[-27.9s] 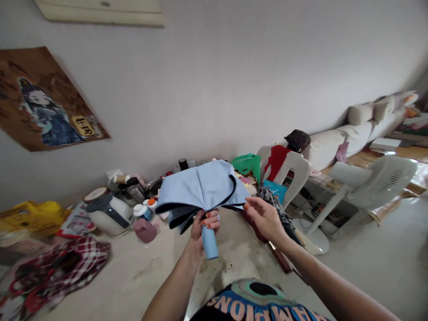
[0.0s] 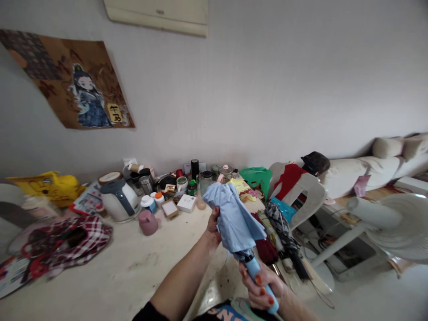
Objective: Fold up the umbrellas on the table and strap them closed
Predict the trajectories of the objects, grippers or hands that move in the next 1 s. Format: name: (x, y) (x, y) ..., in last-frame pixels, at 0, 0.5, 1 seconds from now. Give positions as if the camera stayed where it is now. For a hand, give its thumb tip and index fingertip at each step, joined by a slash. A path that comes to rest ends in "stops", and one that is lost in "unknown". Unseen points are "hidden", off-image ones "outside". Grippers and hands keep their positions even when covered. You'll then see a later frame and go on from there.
light blue folding umbrella: (239, 234) (237, 238) (245, 240)
left hand: (221, 203)/(230, 208) (225, 215)/(234, 217) (248, 214)/(249, 214)
right hand: (257, 280)/(243, 274) (252, 288)/(244, 281) (260, 215)/(246, 203)

